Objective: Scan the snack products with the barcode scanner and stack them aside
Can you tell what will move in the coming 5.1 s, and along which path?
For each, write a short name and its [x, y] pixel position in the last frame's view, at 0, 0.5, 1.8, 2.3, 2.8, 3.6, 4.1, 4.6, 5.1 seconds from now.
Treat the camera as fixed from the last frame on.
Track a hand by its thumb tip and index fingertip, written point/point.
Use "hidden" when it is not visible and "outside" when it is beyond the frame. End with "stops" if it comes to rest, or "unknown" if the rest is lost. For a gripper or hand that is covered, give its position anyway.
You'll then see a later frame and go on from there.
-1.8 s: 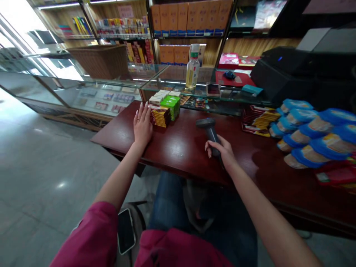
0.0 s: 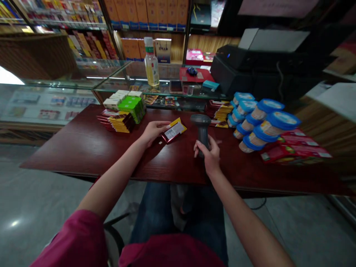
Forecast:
dark gray barcode scanner: [202, 130] [243, 132] [172, 131] [186, 135] [186, 134] [244, 133] [218, 133] [168, 132] [172, 132]
maroon and yellow snack packet: [174, 131] [221, 123] [212, 122] [212, 122] [212, 122] hidden hidden hidden hidden
maroon and yellow snack packet: hidden hidden [123, 119] [171, 119] [169, 121] [220, 121] stops
left hand: [172, 125]/[172, 122] [215, 126]/[224, 125] [115, 126]/[120, 120] [164, 119]/[166, 117] [164, 121]/[165, 119] [217, 125]/[222, 121] [180, 127]/[190, 118] [112, 127]/[109, 110] [114, 128]/[116, 118]
right hand: [197, 140]/[200, 137] [235, 141]/[238, 138] [174, 143]/[171, 141] [186, 149]/[186, 147] [185, 146]/[185, 144] [233, 140]/[236, 140] [212, 144]/[213, 143] [169, 141]/[169, 142] [173, 140]/[172, 142]

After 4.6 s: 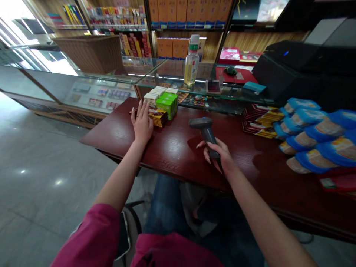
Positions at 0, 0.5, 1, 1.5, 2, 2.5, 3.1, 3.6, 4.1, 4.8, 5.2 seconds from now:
dark gray barcode scanner: [206, 132] [211, 133] [226, 136] [221, 136] [280, 144] [283, 144] [206, 135] [173, 133] [186, 135] [254, 141] [250, 141]
maroon and yellow snack packet: [156, 112] [160, 115] [198, 119] [199, 126] [238, 117] [262, 122] [259, 127] [259, 127] [259, 127] hidden hidden
maroon and yellow snack packet: hidden [130, 113] [132, 113] [132, 113] [132, 113] [132, 113] [132, 113] [132, 113] [127, 120] [217, 120] [218, 122]
left hand: [149, 120]/[149, 103] [151, 121]/[154, 111] [189, 118]/[189, 119] [195, 121]/[194, 123] [226, 122]/[227, 119] [250, 133]/[260, 126] [152, 123]/[156, 113] [138, 120]/[132, 108] [113, 114]/[121, 119] [210, 120]/[211, 119] [210, 121]/[210, 120]
right hand: [207, 142]/[205, 143] [211, 142]/[209, 143] [225, 148]/[222, 147] [221, 148]/[217, 142] [267, 154]/[269, 153] [273, 153]/[273, 152] [206, 146]/[205, 146] [173, 143]/[174, 144] [187, 143]/[187, 145] [250, 156]/[247, 152] [246, 156]/[244, 152]

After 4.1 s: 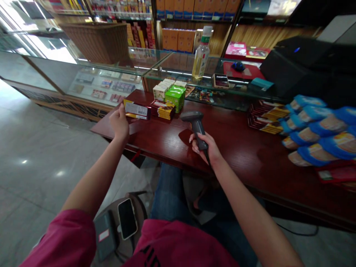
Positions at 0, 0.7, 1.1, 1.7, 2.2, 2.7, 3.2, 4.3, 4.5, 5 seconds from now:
dark gray barcode scanner: [196, 126] [261, 133] [257, 133] [304, 150] [312, 152] [314, 152] [283, 141] [244, 129] [248, 126] [265, 123]
maroon and yellow snack packet: [137, 111] [225, 113] [225, 115] [280, 113] [283, 121] [281, 119] [277, 116] hidden hidden hidden
left hand: [124, 104]/[131, 109] [218, 113]/[218, 113] [218, 115]/[217, 114] [261, 121]/[277, 113] [263, 128]/[270, 123] [258, 132]/[267, 122] [225, 119]/[238, 107] [207, 112]/[205, 111] [213, 111]/[211, 110] [216, 114]/[214, 113]
right hand: [197, 134]/[196, 136] [257, 147]/[254, 144] [253, 147]/[250, 144] [294, 161]/[292, 157] [301, 162]/[296, 161] [301, 162]/[297, 161] [288, 147]/[268, 144] [253, 145]/[236, 138] [254, 139]/[241, 132] [268, 136]/[256, 129]

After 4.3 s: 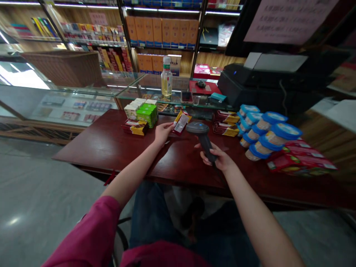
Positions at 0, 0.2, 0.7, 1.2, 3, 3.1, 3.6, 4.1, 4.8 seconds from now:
dark gray barcode scanner: [202, 137] [206, 135] [218, 130] [257, 136] [195, 135] [197, 133] [196, 134] [228, 136] [249, 137]
maroon and yellow snack packet: [181, 122] [187, 123] [188, 122] [230, 124] hidden hidden hidden hidden hidden
maroon and yellow snack packet: hidden hidden hidden hidden [177, 124] [178, 125] [178, 126] [197, 120] [231, 122]
left hand: [176, 125]/[175, 124] [181, 124]/[181, 122] [184, 126]/[183, 125] [225, 129]/[228, 127] [174, 124]/[174, 123] [175, 124]/[175, 123] [175, 125]/[175, 123] [193, 124]/[194, 120] [226, 134]/[232, 126]
right hand: [210, 150]/[199, 145] [211, 145]/[203, 139] [221, 141]/[213, 136] [252, 147]/[249, 141] [202, 144]/[194, 141] [201, 142]/[194, 138] [201, 140]/[192, 136] [227, 147]/[225, 139] [240, 148]/[248, 138]

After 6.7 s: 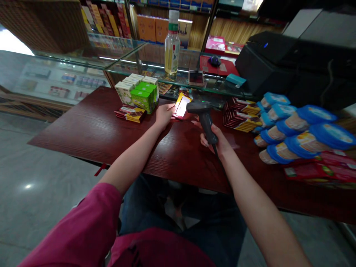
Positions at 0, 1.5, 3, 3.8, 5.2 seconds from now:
dark gray barcode scanner: [204, 118] [212, 128] [207, 120] [255, 120] [166, 115]
maroon and yellow snack packet: [181, 105] [252, 115] hidden hidden hidden
maroon and yellow snack packet: hidden hidden [190, 105] [225, 107] hidden
left hand: [177, 107]/[179, 105] [164, 118]/[174, 108] [185, 110]/[185, 106] [210, 112]/[218, 106] [130, 123]/[135, 111]
right hand: [212, 125]/[198, 121] [207, 143]/[209, 137] [201, 132]/[206, 133] [236, 132]/[247, 123] [163, 127]/[169, 127]

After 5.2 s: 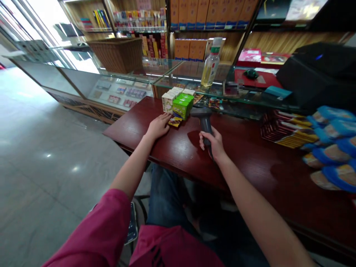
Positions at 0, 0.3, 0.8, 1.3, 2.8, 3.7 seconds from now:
dark gray barcode scanner: [205, 122] [226, 123] [242, 124] [250, 125] [221, 136] [239, 124]
maroon and yellow snack packet: [175, 119] [185, 121] [211, 111] [214, 111] hidden hidden
maroon and yellow snack packet: hidden [170, 119] [170, 119] [170, 119] [170, 119] [203, 114]
left hand: [168, 126]/[173, 116] [182, 127]/[184, 122] [209, 114]/[210, 109] [209, 114]/[211, 110] [169, 126]/[172, 115] [198, 120]/[200, 118]
right hand: [201, 132]/[205, 132] [221, 133]/[225, 135] [239, 137]/[241, 139] [244, 137]/[244, 139] [219, 151]/[219, 145] [230, 137]/[233, 138]

